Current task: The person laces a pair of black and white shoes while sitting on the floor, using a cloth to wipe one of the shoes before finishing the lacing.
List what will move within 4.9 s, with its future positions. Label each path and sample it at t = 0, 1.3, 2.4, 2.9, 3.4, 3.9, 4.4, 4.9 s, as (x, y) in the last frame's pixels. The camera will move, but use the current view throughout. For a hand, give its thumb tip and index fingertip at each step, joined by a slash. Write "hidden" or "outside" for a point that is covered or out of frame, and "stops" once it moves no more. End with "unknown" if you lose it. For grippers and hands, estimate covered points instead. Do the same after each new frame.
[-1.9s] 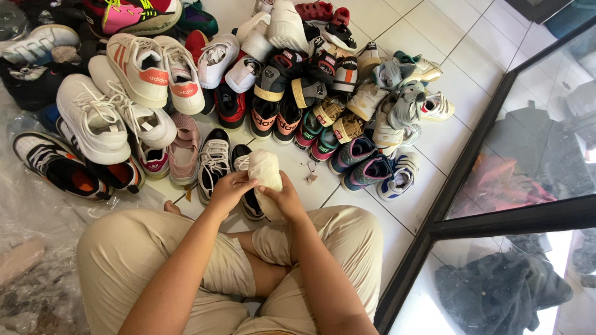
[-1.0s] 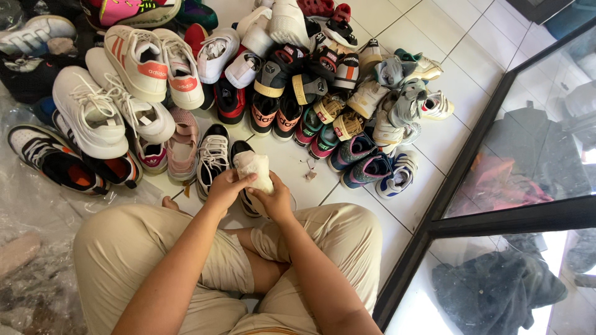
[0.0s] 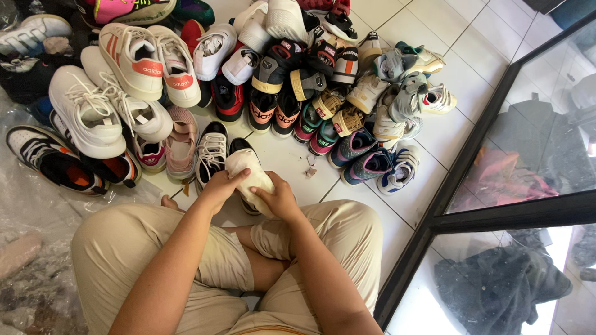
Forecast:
white cloth wad: (250, 178) (264, 178) (274, 192) (269, 174) (267, 173) (247, 225) (272, 207) (272, 198)
black and white sneaker with white laces: (240, 151) (240, 151) (244, 169) stops
left hand: (251, 168)/(243, 173) (264, 174)/(261, 166) (249, 178)/(248, 177) (271, 170)/(264, 164) (271, 179)/(267, 170) (263, 220)/(262, 213) (257, 192)/(257, 185) (253, 178)/(249, 175)
right hand: (250, 189)/(258, 175) (266, 181)/(273, 167) (274, 189)/(286, 181) (266, 174)/(273, 174) (271, 178)/(289, 162) (266, 237)/(259, 209) (281, 208)/(288, 200) (267, 199)/(281, 186)

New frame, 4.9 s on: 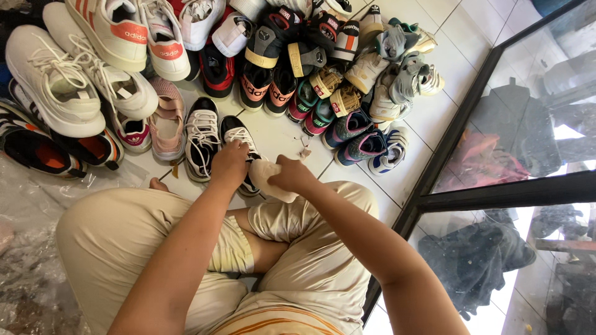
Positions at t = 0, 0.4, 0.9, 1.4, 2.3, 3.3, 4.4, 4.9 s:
white cloth wad: (269, 180) (265, 182) (257, 178) (250, 166) stops
left hand: (248, 158)/(244, 155) (249, 157)/(246, 154) (248, 156)/(248, 155) (249, 154)/(246, 154) (248, 155)/(250, 152) (244, 174)/(229, 160) (258, 183)/(228, 149) (250, 180)/(252, 164)
right hand: (265, 181)/(277, 167) (259, 179)/(272, 168) (251, 170)/(262, 165) (246, 168)/(256, 160) (249, 168)/(257, 172) (240, 173)/(255, 178) (247, 163)/(260, 172) (259, 190)/(260, 179)

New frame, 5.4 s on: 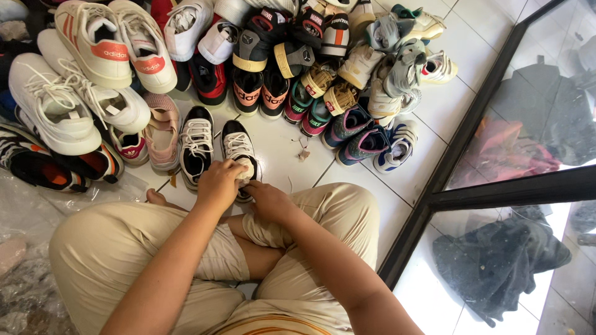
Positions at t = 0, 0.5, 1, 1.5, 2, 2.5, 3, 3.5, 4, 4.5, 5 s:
white cloth wad: (244, 168) (244, 173) (244, 178) stops
left hand: (240, 179)/(243, 173) (251, 173)/(249, 178) (249, 176)/(248, 177) (242, 172)/(228, 164) (241, 174)/(223, 155) (241, 181)/(221, 182) (211, 167)/(201, 181) (216, 162)/(204, 148) (256, 175)/(257, 164) (259, 177)/(256, 172) (249, 178)/(246, 161)
right hand: (251, 204)/(245, 190) (250, 204)/(246, 196) (257, 197)/(248, 194) (256, 168)/(265, 170) (249, 177)/(261, 174) (261, 167)/(265, 173) (289, 160)/(289, 166) (335, 135)/(333, 131) (259, 162)/(266, 170) (269, 158)/(266, 163) (268, 160)/(268, 161)

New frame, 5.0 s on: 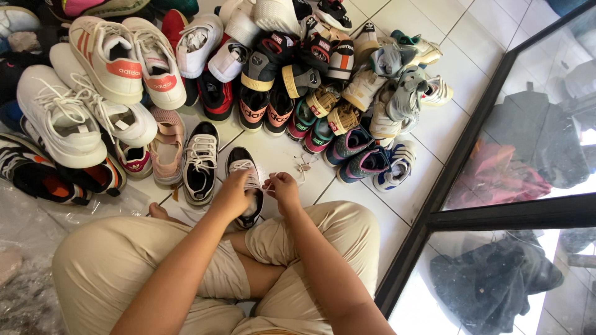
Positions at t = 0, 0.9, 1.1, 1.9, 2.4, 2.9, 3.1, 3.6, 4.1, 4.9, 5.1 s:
left hand: (253, 194)/(251, 177) (221, 186)/(218, 196) (216, 186)/(212, 200) (193, 143)/(203, 152) (210, 160)/(205, 159) (233, 190)/(227, 193) (238, 181)/(235, 178) (245, 183)/(244, 180) stops
right hand: (271, 175)/(271, 177) (229, 199)/(229, 194) (230, 198)/(230, 194) (272, 183)/(280, 193) (265, 186)/(267, 187) (264, 180)/(264, 181) (259, 179)/(258, 180) (260, 179)/(260, 179) (253, 180)/(253, 178) (245, 186)/(248, 183) (243, 186)/(244, 184)

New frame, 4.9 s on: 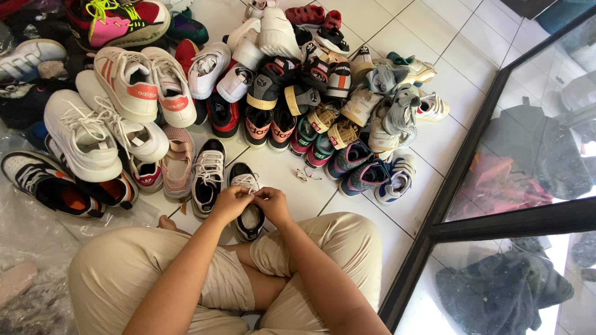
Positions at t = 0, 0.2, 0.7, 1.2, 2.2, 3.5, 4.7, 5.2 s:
left hand: (251, 194)/(250, 190) (248, 191)/(247, 189) (244, 191)/(240, 189) (247, 202)/(248, 197) (242, 201)/(241, 198) (193, 198)/(173, 197) (231, 209)/(223, 214) (201, 198)/(196, 202)
right hand: (250, 197)/(252, 195) (247, 198)/(249, 196) (251, 193)/(253, 190) (255, 193)/(256, 191) (253, 194)/(255, 193) (252, 195)/(255, 193) (268, 198)/(268, 200) (267, 197)/(270, 197)

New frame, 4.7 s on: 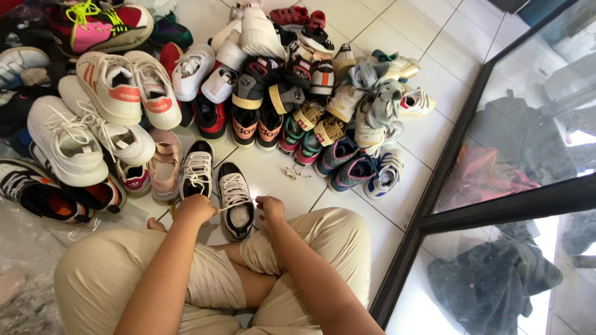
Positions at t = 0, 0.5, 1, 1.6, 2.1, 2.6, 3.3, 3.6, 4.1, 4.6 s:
left hand: (218, 207)/(211, 214) (187, 198)/(183, 202) (223, 203)/(209, 213) (217, 188)/(225, 187) (210, 188)/(219, 191) (215, 191)/(218, 195) (228, 182)/(228, 185) (220, 186)/(224, 192) (229, 190)/(229, 196) (234, 189)/(234, 190)
right hand: (257, 197)/(258, 199) (257, 195)/(259, 195) (254, 195)/(258, 195) (258, 189)/(258, 189) (267, 192)/(267, 192) (261, 190)/(263, 189) (256, 192)/(255, 191) (268, 196)/(266, 194) (261, 189)/(259, 189) (250, 189)/(245, 185)

